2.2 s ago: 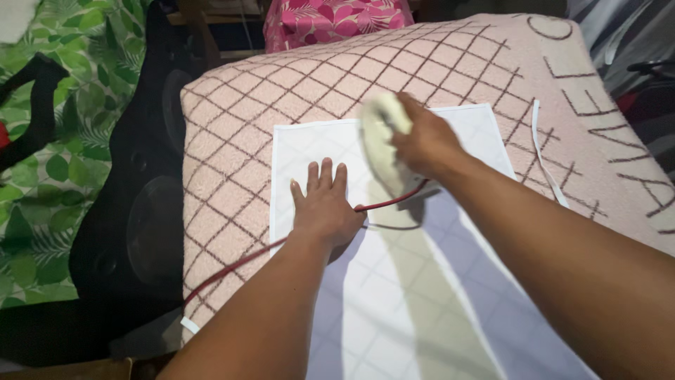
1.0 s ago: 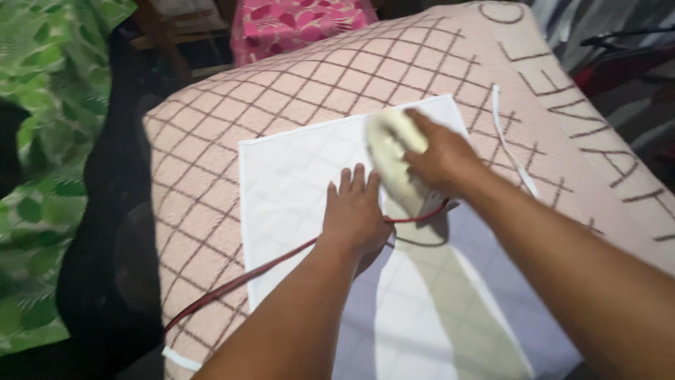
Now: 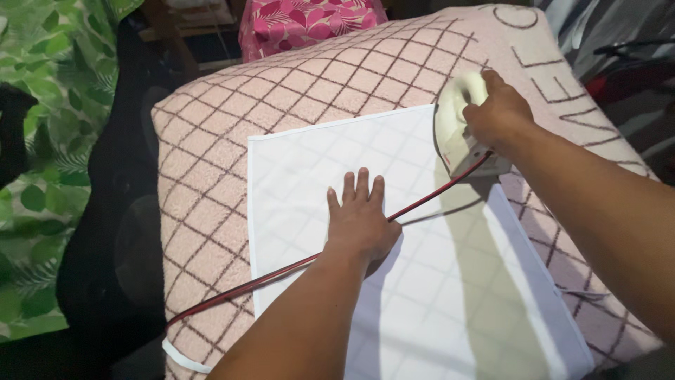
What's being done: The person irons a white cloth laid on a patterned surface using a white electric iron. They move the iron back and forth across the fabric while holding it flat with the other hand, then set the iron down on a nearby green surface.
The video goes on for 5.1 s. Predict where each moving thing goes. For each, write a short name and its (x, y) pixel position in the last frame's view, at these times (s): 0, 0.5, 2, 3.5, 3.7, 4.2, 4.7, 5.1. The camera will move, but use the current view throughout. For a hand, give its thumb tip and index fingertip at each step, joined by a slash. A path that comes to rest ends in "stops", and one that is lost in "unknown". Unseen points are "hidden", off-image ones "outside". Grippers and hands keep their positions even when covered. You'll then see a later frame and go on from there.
white electric iron with red cord: (465, 127) (460, 134) (470, 196) (385, 176) (339, 195) (336, 153) (343, 155) (266, 166)
left hand: (392, 227)/(377, 175) (392, 227)/(373, 174) (401, 257)/(395, 213) (325, 264)/(300, 226) (315, 248)/(293, 212) (308, 250)/(286, 207) (305, 249)/(280, 210) (286, 258)/(263, 221)
right hand: (469, 112)/(487, 70) (463, 119)/(481, 78) (480, 189)/(490, 144) (384, 164)/(392, 117) (349, 185)/(344, 133) (330, 138)/(329, 104) (341, 141)/(342, 105) (266, 157)/(256, 108)

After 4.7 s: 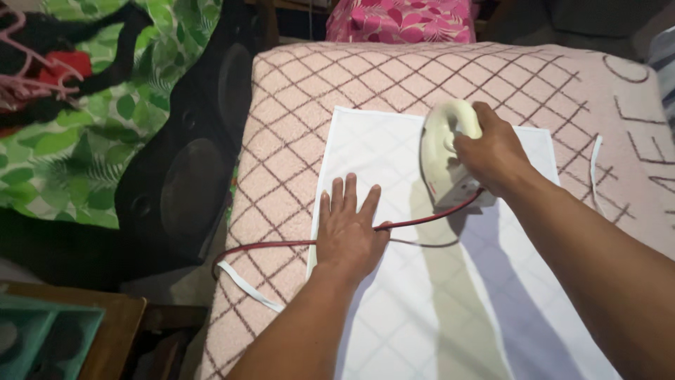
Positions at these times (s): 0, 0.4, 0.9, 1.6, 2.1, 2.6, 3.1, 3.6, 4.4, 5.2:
white electric iron with red cord: (451, 155) (381, 142) (402, 144) (374, 185) (353, 224) (356, 205) (350, 222) (387, 291) (495, 223) (552, 275)
left hand: (387, 226)/(375, 185) (370, 228)/(358, 190) (363, 235)/(356, 190) (346, 264)/(336, 224) (332, 277)/(321, 238) (330, 301)/(324, 266) (319, 333)/(317, 304) (341, 307)/(340, 267) (424, 286)/(416, 237) (475, 290)/(470, 236)
right hand: (459, 141)/(466, 111) (389, 133)/(391, 90) (406, 131)/(407, 102) (384, 181)/(384, 132) (373, 224)/(356, 172) (368, 201)/(352, 148) (364, 220)/(350, 169) (405, 297)/(396, 230) (503, 215)/(522, 171) (565, 282)/(590, 236)

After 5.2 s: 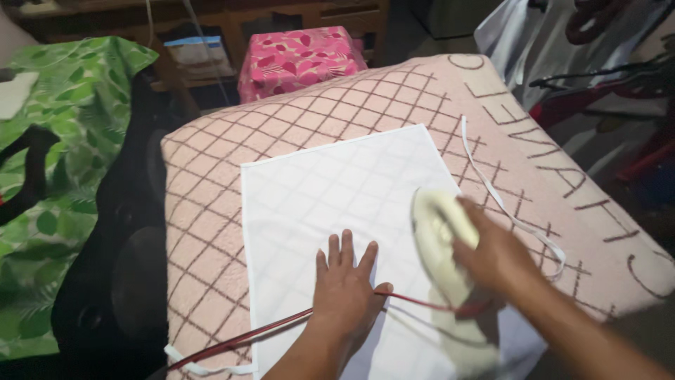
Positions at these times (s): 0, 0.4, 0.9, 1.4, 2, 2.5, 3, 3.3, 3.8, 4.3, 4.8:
white electric iron with red cord: (448, 246) (485, 239) (465, 256) (441, 218) (440, 191) (442, 166) (419, 191) (394, 174) (372, 161) (402, 204) (408, 204)
left hand: (389, 285)/(372, 239) (417, 284)/(400, 236) (414, 274)/(403, 229) (391, 248)/(377, 212) (393, 241)/(379, 205) (395, 244)/(383, 206) (392, 244)/(371, 203) (380, 247)/(352, 205) (373, 247)/(346, 205) stops
right hand: (456, 248)/(465, 202) (495, 239)/(505, 192) (480, 262)/(485, 216) (448, 214)/(451, 171) (445, 183)/(449, 147) (446, 155)/(452, 124) (423, 187)/(422, 146) (395, 165)/(393, 128) (374, 152)/(373, 118) (409, 204)/(414, 161) (411, 203)/(428, 166)

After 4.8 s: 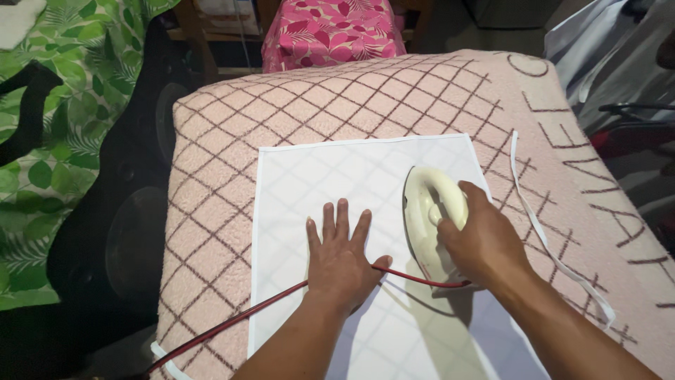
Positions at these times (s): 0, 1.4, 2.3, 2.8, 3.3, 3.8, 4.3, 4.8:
white electric iron with red cord: (438, 224) (464, 197) (487, 248) (478, 190) (477, 200) (409, 194) (439, 180) (464, 173)
left hand: (389, 260)/(366, 208) (431, 287)/(424, 232) (431, 283)/(423, 229) (431, 285)/(424, 231) (429, 287)/(421, 231) (390, 274)/(372, 215) (385, 262)/(368, 208) (388, 261)/(368, 208)
right hand: (443, 224)/(468, 185) (472, 190)/(485, 149) (501, 250)/(518, 202) (482, 180)/(502, 141) (483, 190)/(496, 153) (415, 191)/(421, 150) (456, 185)/(442, 142) (474, 180)/(480, 121)

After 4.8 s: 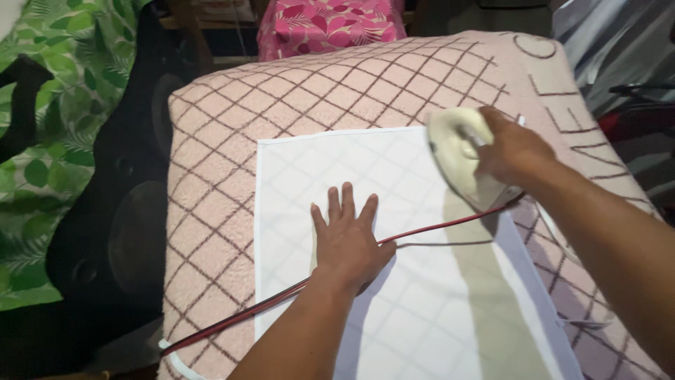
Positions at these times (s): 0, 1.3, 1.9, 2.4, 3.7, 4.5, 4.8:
white electric iron with red cord: (467, 157) (489, 184) (483, 209) (486, 248) (506, 259) (517, 282) (495, 216)
left hand: (392, 248)/(370, 195) (425, 263)/(408, 202) (422, 268)/(408, 204) (423, 262)/(407, 204) (423, 265)/(409, 204) (426, 271)/(418, 210) (420, 274)/(407, 210)
right hand: (478, 165)/(483, 104) (496, 177)/(512, 136) (487, 199)/(503, 155) (499, 250)/(511, 195) (524, 267)/(539, 217) (530, 288)/(546, 229) (501, 209)/(506, 168)

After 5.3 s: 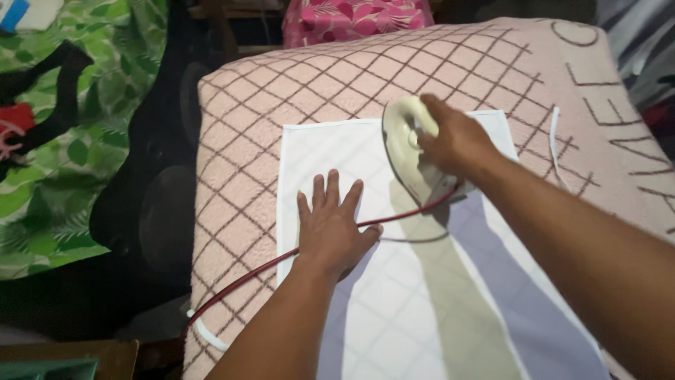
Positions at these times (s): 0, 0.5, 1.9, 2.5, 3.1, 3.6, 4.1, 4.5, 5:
white electric iron with red cord: (418, 150) (394, 155) (320, 151) (305, 166) (385, 244) (406, 254) (410, 256) (415, 254) (416, 240)
left hand: (378, 233)/(356, 182) (358, 236)/(336, 183) (312, 249)/(296, 208) (308, 245)/(290, 211) (377, 260)/(374, 223) (403, 259)/(398, 239) (403, 256)/(400, 237) (413, 258)/(406, 230) (408, 258)/(384, 224)
right hand: (418, 138)/(424, 92) (396, 159)/(409, 103) (323, 139)/(316, 93) (308, 159)/(295, 110) (390, 245)/(395, 187) (412, 258)/(422, 199) (409, 256)/(423, 203) (414, 252)/(431, 205) (420, 237)/(437, 189)

